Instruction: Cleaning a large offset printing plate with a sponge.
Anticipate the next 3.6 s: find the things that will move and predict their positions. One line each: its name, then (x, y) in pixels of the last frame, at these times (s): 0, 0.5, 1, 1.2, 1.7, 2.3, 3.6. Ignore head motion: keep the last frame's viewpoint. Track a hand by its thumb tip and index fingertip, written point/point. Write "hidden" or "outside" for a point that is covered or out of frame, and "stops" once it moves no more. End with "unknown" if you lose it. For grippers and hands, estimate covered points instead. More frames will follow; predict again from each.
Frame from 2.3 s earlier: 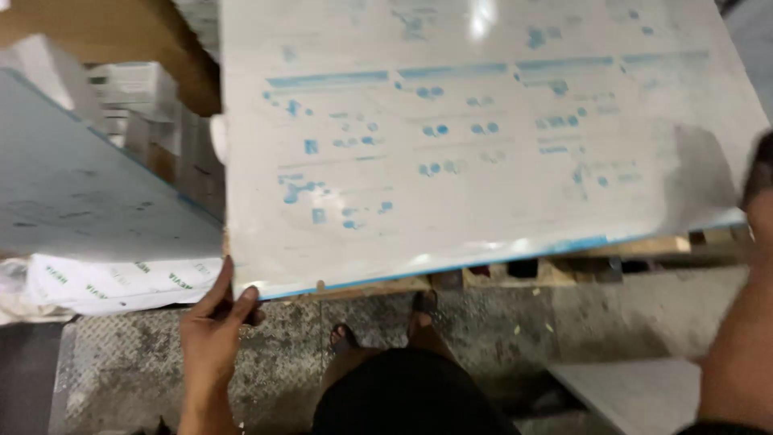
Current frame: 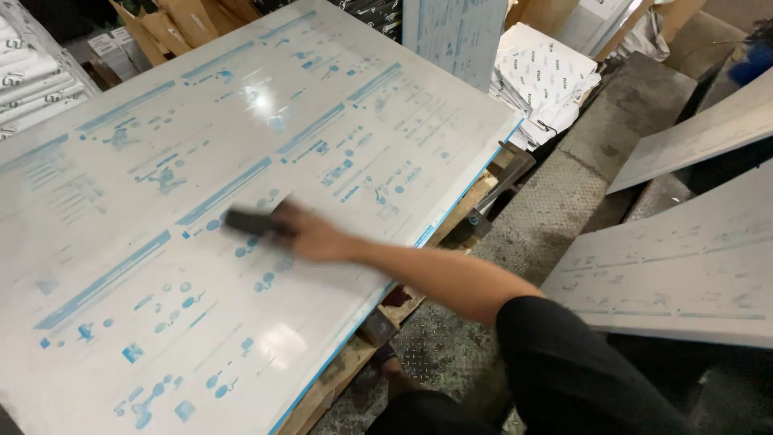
large offset printing plate with blue markings: hidden hidden (295, 148) (279, 164) (249, 168) (194, 181) (177, 201)
black sponge: (254, 222) (311, 136) (119, 373) (290, 131) (192, 171) (185, 200) (165, 367)
right hand: (267, 240)/(261, 222) (319, 158)/(320, 135) (120, 375)/(127, 371) (299, 141)/(297, 129) (203, 189)/(205, 174) (209, 208)/(203, 197) (193, 355)/(170, 354)

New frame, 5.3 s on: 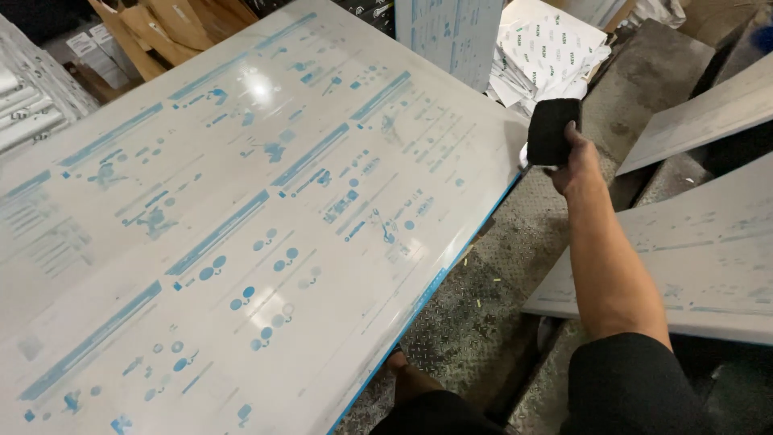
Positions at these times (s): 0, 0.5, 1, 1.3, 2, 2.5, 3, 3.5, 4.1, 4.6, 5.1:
large offset printing plate with blue markings: (266, 191) (270, 206) (231, 233) (216, 230) (233, 219) (231, 215) (237, 207) (223, 204) (224, 206) (213, 215) (212, 224)
black sponge: (553, 132) (443, 113) (346, 97) (88, 239) (60, 240) (40, 241) (190, 82) (9, 213) (220, 42) outside (137, 82)

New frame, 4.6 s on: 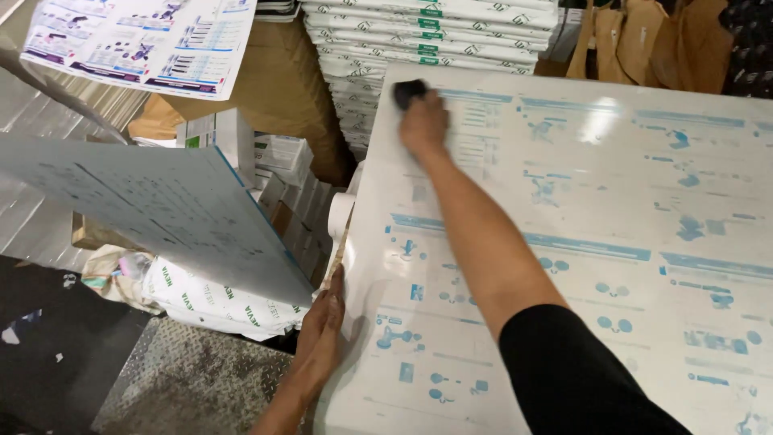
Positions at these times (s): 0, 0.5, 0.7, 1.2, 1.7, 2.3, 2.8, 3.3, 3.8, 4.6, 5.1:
large offset printing plate with blue markings: (634, 254) (623, 259) (629, 256) (627, 249) (629, 247) (586, 240) (590, 234) (627, 250) (613, 230) (637, 240) (586, 274)
black sponge: (411, 94) (628, 88) (621, 126) (356, 138) (760, 108) (343, 45) (700, 98) (316, 140) (708, 114) (411, 41) (559, 116)
left hand: (335, 292)/(336, 264) (318, 293)/(324, 268) (323, 294)/(325, 265) (315, 291)/(321, 263) (308, 281)/(315, 262) (307, 285)/(320, 260) (304, 284)/(318, 260) (310, 280)/(323, 256) (307, 279)/(321, 256) (314, 275)/(315, 272) (287, 293)/(289, 283)
right hand: (414, 118)/(416, 111) (614, 115)/(634, 98) (592, 151)/(614, 143) (364, 130)/(363, 136) (690, 106)/(720, 91) (359, 52)/(364, 44) (658, 88)/(675, 92) (336, 133)/(336, 124) (648, 94)/(651, 89) (421, 62)/(420, 25) (572, 131)/(553, 116)

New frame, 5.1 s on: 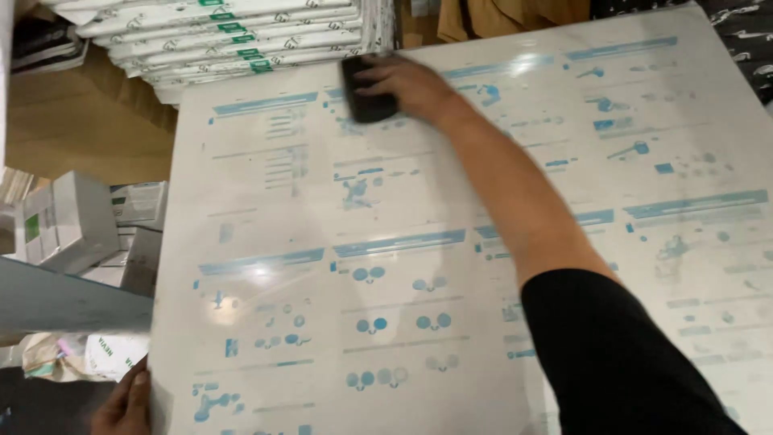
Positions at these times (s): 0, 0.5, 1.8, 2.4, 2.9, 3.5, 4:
large offset printing plate with blue markings: (469, 232) (465, 235) (472, 219) (465, 210) (478, 221) (468, 197) (470, 217)
black sponge: (368, 88) hidden (605, 119) (285, 243) (487, 194) (709, 239) (272, 340)
left hand: (141, 374)/(149, 359) (146, 373)/(153, 350) (162, 363)/(168, 337) (163, 352)/(166, 331) (178, 361)/(182, 336) (182, 345)/(181, 323) (174, 357)/(178, 329)
right hand: (390, 99)/(362, 91) outside (587, 134)/(598, 128) (291, 244)/(295, 224) (486, 214)/(486, 195) (682, 255)/(690, 237) (295, 350)/(286, 324)

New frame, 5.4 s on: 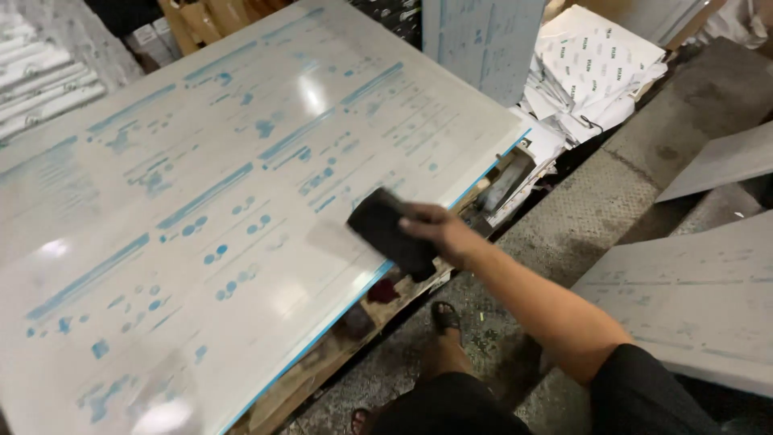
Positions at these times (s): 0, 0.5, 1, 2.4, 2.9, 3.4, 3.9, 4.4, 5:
large offset printing plate with blue markings: hidden hidden (273, 146) hidden hidden (234, 187) (294, 134) (338, 149) (353, 140)
black sponge: (393, 232) (498, 65) (478, 78) (252, 12) outside outside (502, 124) (390, 57) (446, 21)
right hand: (405, 224)/(400, 209) (508, 49)/(494, 54) (486, 64)/(475, 68) (267, 5)/outside outside outside (505, 109)/(485, 116) (415, 60)/(393, 48) (471, 30)/(454, 21)

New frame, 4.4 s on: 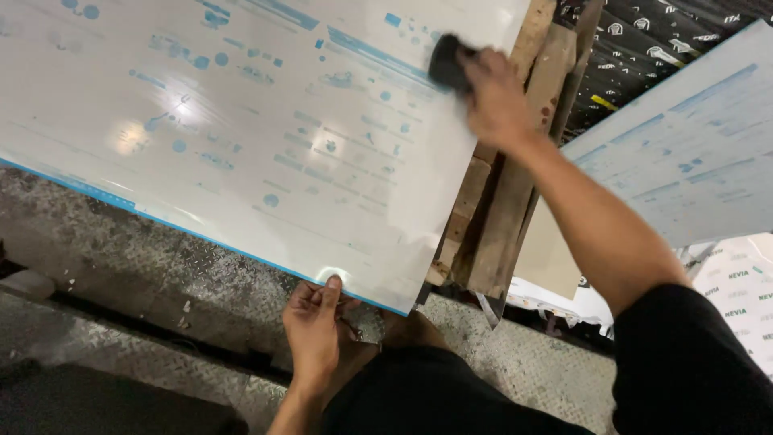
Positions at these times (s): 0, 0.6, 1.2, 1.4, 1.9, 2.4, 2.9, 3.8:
large offset printing plate with blue markings: (205, 66) (217, 79) (170, 24) outside outside outside outside outside
black sponge: (452, 64) (499, 110) (512, 58) outside (355, 280) outside (495, 169) (247, 178)
left hand: (335, 277)/(339, 282) (330, 278)/(336, 278) (326, 282)/(331, 283) (320, 288)/(322, 290) (320, 285)/(321, 288) (332, 283)/(328, 281) (279, 281)/(282, 269) (79, 186)/(80, 176)
right hand: (473, 102)/(466, 60) (509, 156)/(503, 123) (522, 68)/(533, 55) outside (382, 247)/(360, 224) outside (506, 181)/(497, 161) (233, 208)/(261, 174)

